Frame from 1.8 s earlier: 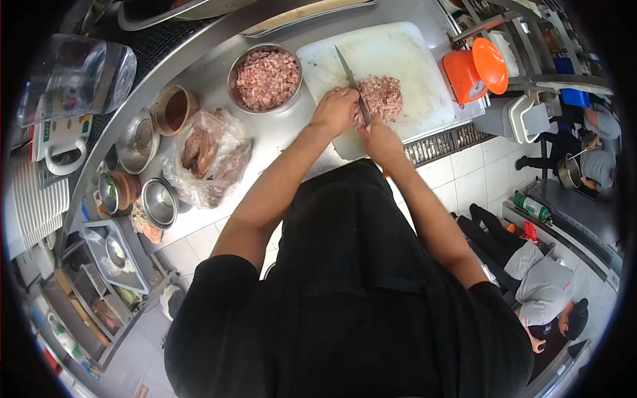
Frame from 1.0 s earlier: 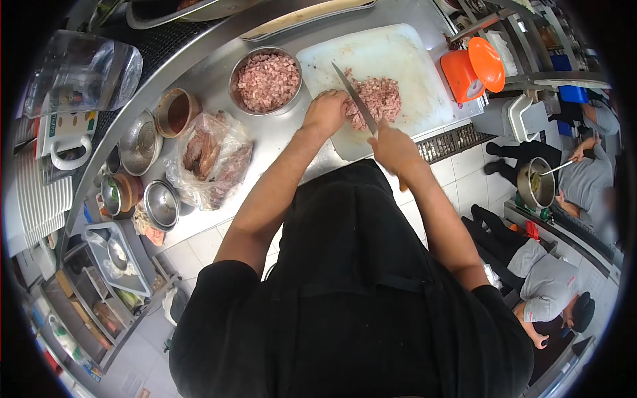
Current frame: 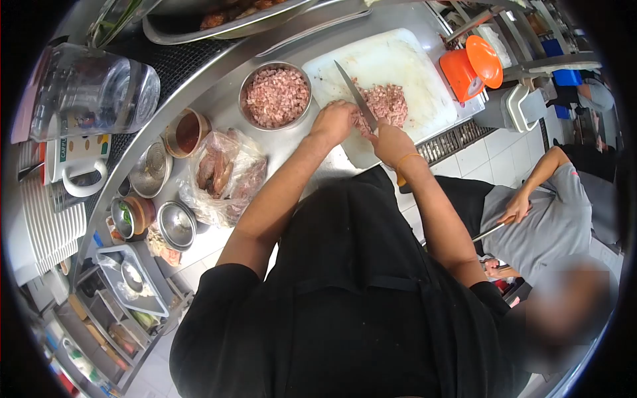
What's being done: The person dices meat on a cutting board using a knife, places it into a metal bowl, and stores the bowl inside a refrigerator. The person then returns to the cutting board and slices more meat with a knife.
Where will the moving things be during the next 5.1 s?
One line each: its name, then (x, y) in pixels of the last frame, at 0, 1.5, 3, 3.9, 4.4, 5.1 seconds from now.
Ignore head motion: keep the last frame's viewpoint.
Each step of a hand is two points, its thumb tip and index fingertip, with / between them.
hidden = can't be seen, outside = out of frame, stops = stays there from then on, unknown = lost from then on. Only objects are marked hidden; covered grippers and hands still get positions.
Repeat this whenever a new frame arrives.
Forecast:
chef's knife with orange handle: (369, 117) (356, 103) (354, 119) (419, 134) (401, 150) (385, 139)
left hand: (350, 117)/(353, 112) (350, 114)/(348, 113) (331, 124)/(341, 116) (361, 114)/(359, 99) (409, 118)/(405, 93) (388, 91)/(389, 80)
right hand: (371, 137)/(382, 129) (357, 127)/(370, 116) (355, 139)/(368, 133) (418, 150)/(424, 149) (402, 165)/(405, 168) (381, 159)/(389, 156)

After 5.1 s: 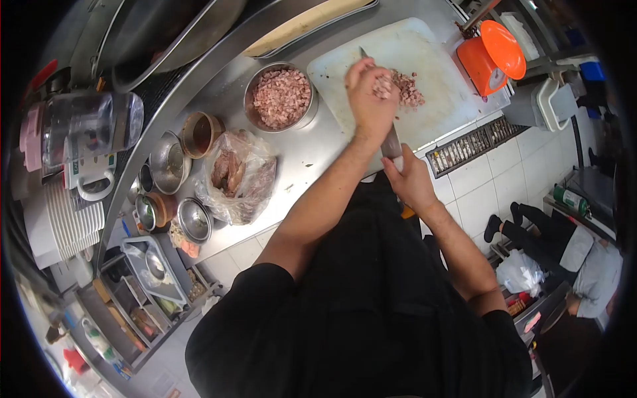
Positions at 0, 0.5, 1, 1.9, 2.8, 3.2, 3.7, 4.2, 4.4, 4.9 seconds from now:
chef's knife with orange handle: (390, 139) (353, 142) (423, 110) (381, 131) (393, 109) (390, 113) (394, 116) stops
pile of diced meat: (380, 90) (282, 95) (278, 98) stops
left hand: (389, 86)/(388, 74) (300, 81)/(280, 70) (330, 89)/(321, 67) (385, 87)/(388, 82) (274, 100)/(255, 87) (255, 139)/(239, 123) (227, 191)/(218, 183) (252, 196)/(248, 188) (267, 193)/(252, 180) (265, 174)/(253, 164)
right hand: (384, 161)/(396, 157) (359, 174)/(372, 161) (430, 145)/(431, 138) (372, 147)/(383, 150) (392, 139)/(402, 137) (391, 139)/(406, 133) stops

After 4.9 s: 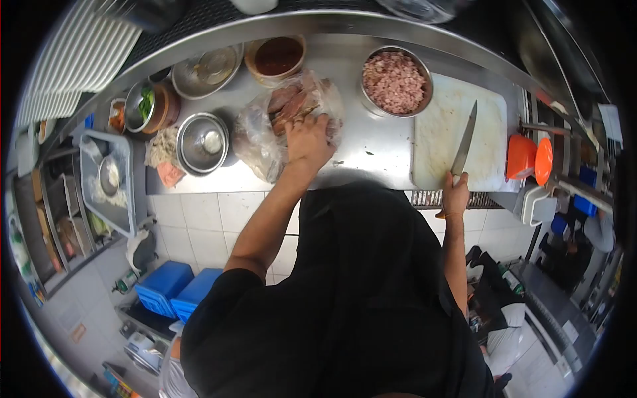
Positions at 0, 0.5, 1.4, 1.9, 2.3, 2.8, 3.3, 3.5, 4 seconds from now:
chef's knife with orange handle: (460, 161) (461, 162) (460, 162) (460, 163) (473, 170) (475, 178) (465, 174) (459, 167) (476, 161)
long piece of meat: hidden hidden (294, 115) (295, 124) (432, 148) stops
left hand: (332, 138)/(323, 120) (311, 127)/(297, 109) (307, 142)/(287, 127) (266, 105)/(269, 99) (430, 135)/(422, 127) (427, 158)/(419, 154) (451, 163)/(458, 154) (451, 162)/(459, 153) (438, 164)/(447, 140)
right hand: (449, 173)/(459, 177) (449, 173)/(458, 178) (449, 173)/(458, 178) (449, 174)/(462, 175) (466, 183)/(471, 185) (471, 198)/(478, 197) (464, 196)/(471, 192) (456, 188)/(463, 186) (470, 182)/(477, 180)

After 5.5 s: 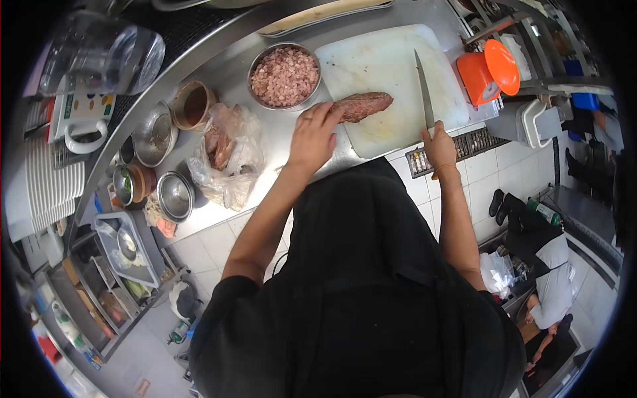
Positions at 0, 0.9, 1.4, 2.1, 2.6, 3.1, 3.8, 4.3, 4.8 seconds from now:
chef's knife with orange handle: (429, 113) (419, 117) (406, 130) (397, 111) (418, 131) (419, 129) (417, 127) (417, 123) (420, 121)
long piece of meat: (353, 107) (372, 111) (384, 111) (385, 109) (380, 109) (371, 107) (377, 104) (366, 98) (366, 98)
left hand: (333, 133)/(339, 109) (373, 119)/(370, 110) (385, 123)/(376, 118) (386, 122)/(379, 116) (378, 117)/(374, 113) (363, 117)/(362, 104) (379, 100)/(377, 95) (254, 137)/(249, 134) (332, 132)/(333, 115)
right hand: (425, 131)/(437, 128) (420, 147)/(430, 144) (423, 167)/(426, 161) (414, 138)/(417, 125) (439, 162)/(439, 149) (437, 163)/(440, 155) (420, 156)/(428, 151) (422, 151)/(430, 147) (422, 145)/(431, 142)

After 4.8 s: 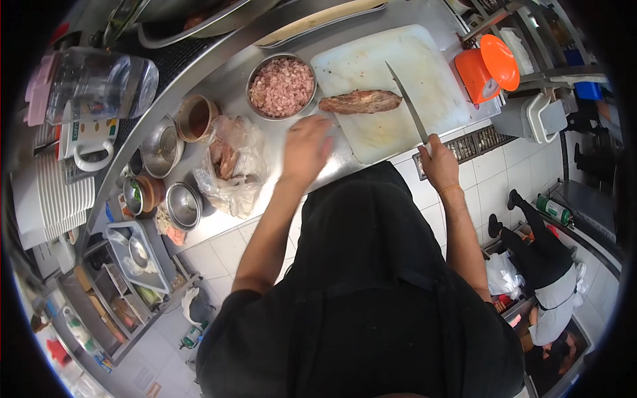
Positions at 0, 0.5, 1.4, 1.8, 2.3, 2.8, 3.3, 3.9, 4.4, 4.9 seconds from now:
chef's knife with orange handle: (418, 123) (430, 132) (404, 139) (384, 116) (415, 116) (426, 138) (433, 134) (423, 109) (423, 120) (417, 120)
long piece of meat: (360, 102) (386, 116) (387, 118) (380, 115) (400, 114) (409, 107) stops
left hand: (329, 140)/(329, 123) (375, 129)/(379, 112) (379, 121)/(380, 111) (377, 121)/(378, 111) (359, 102)/(358, 87) (400, 104)/(399, 91) (398, 97)/(397, 90) stops
right hand: (422, 148)/(431, 144) (432, 156)/(439, 152) (409, 168)/(418, 162) (388, 144)/(397, 139) (414, 141)/(425, 136) (429, 167)/(438, 163) (449, 167)/(449, 161) (432, 130)/(436, 123) (440, 149)/(440, 144) (435, 149)/(435, 144)

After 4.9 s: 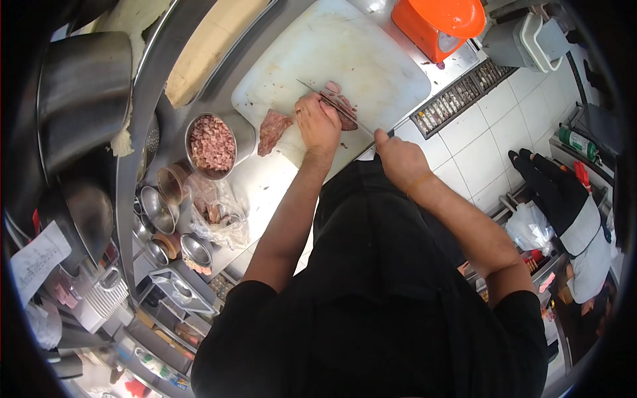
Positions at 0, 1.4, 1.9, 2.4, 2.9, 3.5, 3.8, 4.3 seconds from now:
chef's knife with orange handle: (355, 121) (366, 132) (359, 123) (362, 136) (358, 129) (358, 136) (364, 140) (356, 131)
long piece of meat: (340, 112) (339, 116) (333, 123) (336, 119) (337, 118) (331, 123) stops
left hand: (324, 105)/(319, 97) (323, 106)/(319, 101) (321, 114)/(315, 107) stops
right hand: (387, 149)/(386, 143) (389, 164)/(394, 152) (378, 153)/(390, 139) (393, 167)/(395, 160) (379, 160)/(388, 149) (380, 164)/(388, 152) (388, 171)/(396, 160) (378, 163)/(385, 151)

